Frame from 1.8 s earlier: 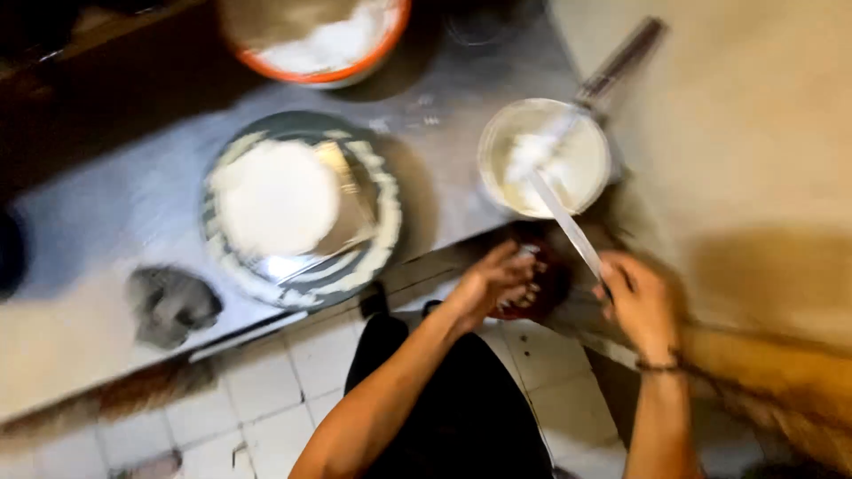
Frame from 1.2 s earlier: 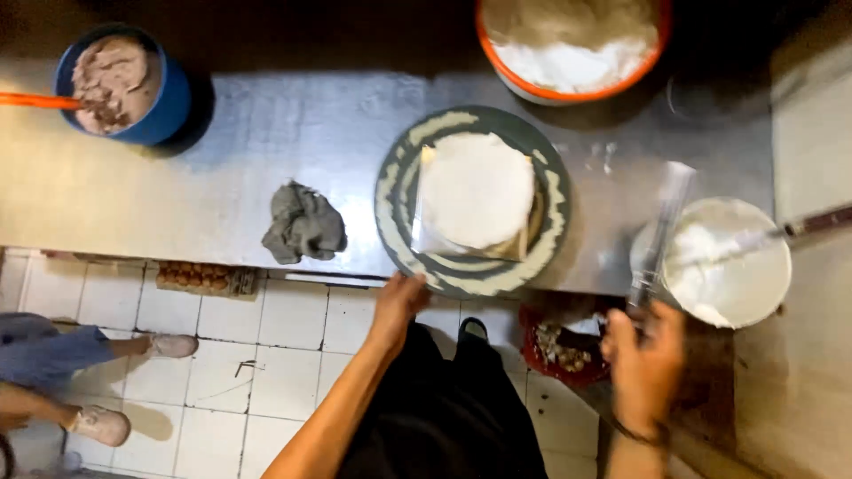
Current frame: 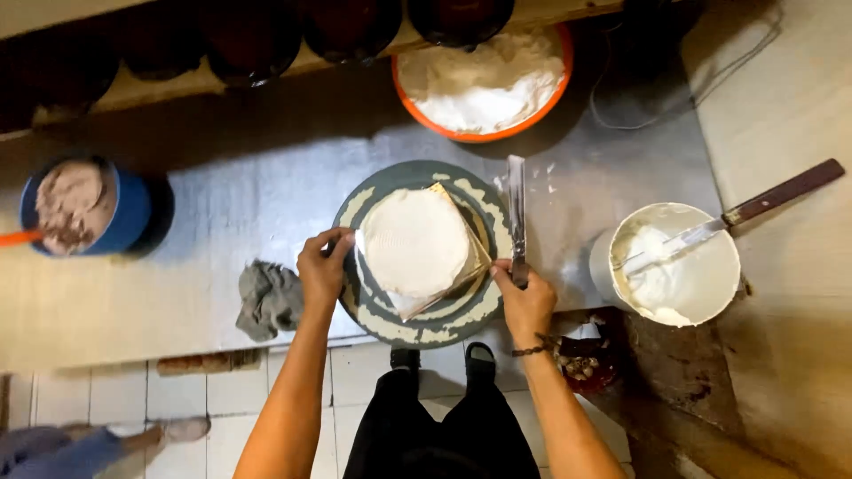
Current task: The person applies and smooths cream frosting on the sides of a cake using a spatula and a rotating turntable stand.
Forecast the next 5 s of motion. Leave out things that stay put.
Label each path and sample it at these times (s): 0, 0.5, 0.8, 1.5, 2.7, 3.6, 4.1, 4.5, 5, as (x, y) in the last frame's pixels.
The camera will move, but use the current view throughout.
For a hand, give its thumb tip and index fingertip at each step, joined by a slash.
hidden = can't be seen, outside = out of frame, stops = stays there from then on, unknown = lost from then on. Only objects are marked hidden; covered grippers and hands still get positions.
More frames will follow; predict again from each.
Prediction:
black-handled metal icing spatula: (518, 237) (496, 295) (485, 338) (467, 358) (459, 354) (453, 349) (446, 349) (440, 346) (416, 357)
white frosted cake on square foil board: (417, 246) (413, 239) (424, 244) (423, 243) (427, 240) (424, 241) (427, 239) (431, 232) (434, 234)
left hand: (348, 236)/(344, 230) (391, 341)/(390, 335) (407, 369)/(413, 348) (406, 362)/(420, 349) (405, 347)/(419, 350) (399, 349)/(411, 350) (416, 358)/(424, 360) (428, 366)/(441, 363) (409, 368)/(415, 343)
right hand: (496, 269)/(499, 264) (532, 354)/(525, 321) (517, 401)/(507, 367) (494, 420)/(485, 388) (478, 417)/(472, 381) (472, 413)/(466, 376) (466, 414)/(462, 377) (461, 414)/(456, 377) (439, 415)/(440, 367)

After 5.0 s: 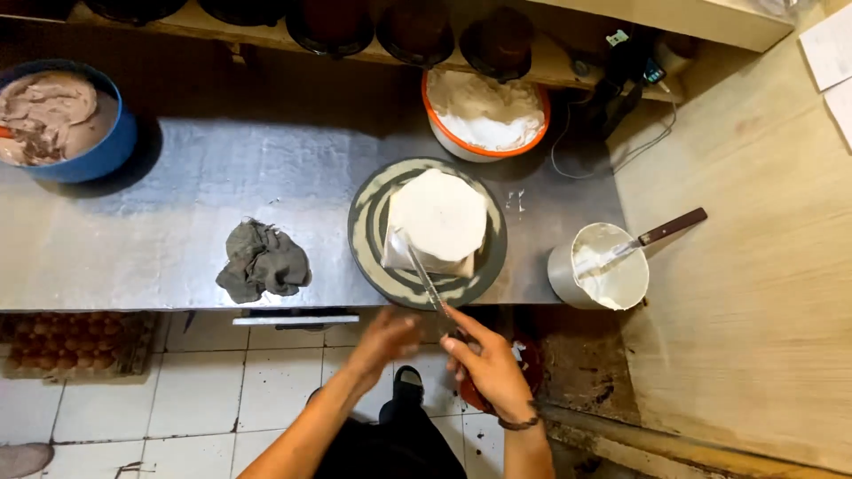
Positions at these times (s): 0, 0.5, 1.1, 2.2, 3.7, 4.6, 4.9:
black-handled metal icing spatula: (434, 295) (592, 323) (601, 341) (365, 189) (378, 195) stops
worn green cake turntable: (427, 233) (423, 243) (427, 241) (400, 223) (397, 214) (392, 213) (388, 215)
white frosted cake on square foil board: (437, 220) (431, 229) (433, 230) (419, 210) (419, 192) (414, 194) (409, 194)
left hand: (410, 321)/(410, 307) (396, 314)/(401, 299) (412, 331)/(413, 322) (413, 291)/(422, 286) (403, 289)/(408, 280) (365, 278)/(370, 271) (368, 277)/(374, 267)
right hand: (452, 343)/(452, 307) (568, 357)/(595, 333) (597, 387)/(601, 363) (379, 191)/(369, 185) (379, 204)/(376, 190) (389, 203)/(381, 193) (393, 203)/(382, 195)

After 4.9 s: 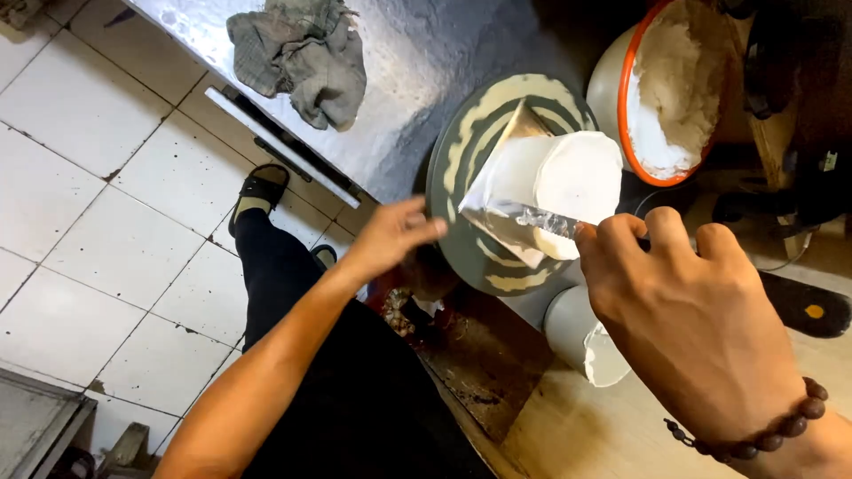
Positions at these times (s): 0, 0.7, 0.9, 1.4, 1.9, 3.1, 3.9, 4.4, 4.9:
black-handled metal icing spatula: (626, 239) (629, 245) (629, 245) (634, 247) (637, 252) (585, 409) (540, 477) (513, 440) (531, 357)
worn green cake turntable: (515, 185) (514, 181) (514, 180) (517, 182) (517, 179) (517, 227) (491, 246) (491, 246) (499, 224)
white frosted cake on square foil board: (559, 190) (560, 184) (561, 185) (565, 188) (561, 188) (546, 227) (507, 229) (507, 229) (516, 213)
left hand: (446, 233)/(447, 216) (436, 216)/(434, 194) (450, 252)/(450, 238) (454, 254)/(454, 239) (449, 237)/(434, 218) (424, 301)/(431, 242) (531, 355)/(525, 391) (534, 355)/(525, 376) (400, 280)/(392, 288)
right hand: (632, 264)/(627, 237) (632, 271)/(628, 242) (634, 270)/(625, 234) (638, 274)/(625, 235) (641, 282)/(621, 234) (628, 474)/(605, 421) outside (508, 467)/(488, 466) (526, 389)/(530, 373)

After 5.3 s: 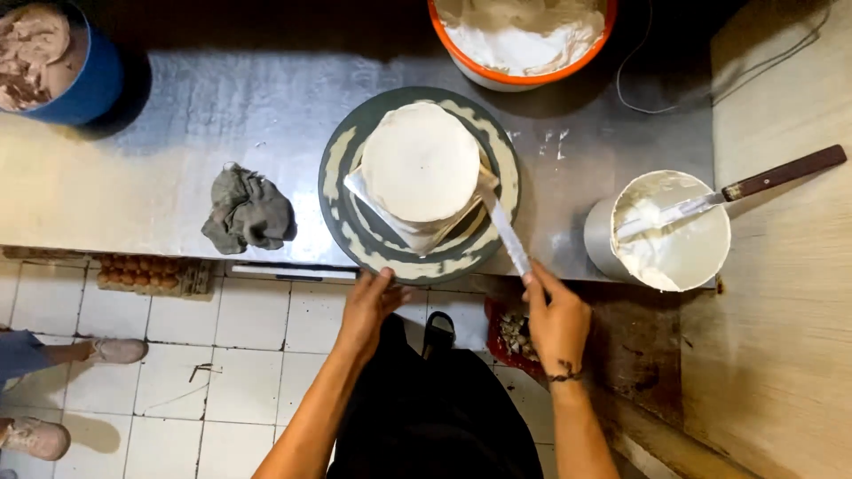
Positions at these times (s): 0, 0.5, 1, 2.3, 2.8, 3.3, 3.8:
black-handled metal icing spatula: (516, 253) (499, 277) (493, 287) (520, 282) (612, 365) (389, 111) (330, 132)
worn green cake turntable: (419, 185) (419, 182) (416, 179) (414, 180) (405, 175) (402, 176) (406, 170)
left hand: (376, 264)/(387, 264) (384, 269)/(392, 271) (388, 268)/(396, 269) (399, 273)/(406, 267) (395, 271)/(404, 268) (425, 267)/(436, 253) (442, 261)/(452, 246)
right hand: (530, 276)/(535, 259) (515, 305)/(520, 289) (508, 313)/(513, 296) (535, 337)/(543, 310) (604, 413)/(627, 384) (443, 107)/(396, 95) (332, 140)/(324, 134)

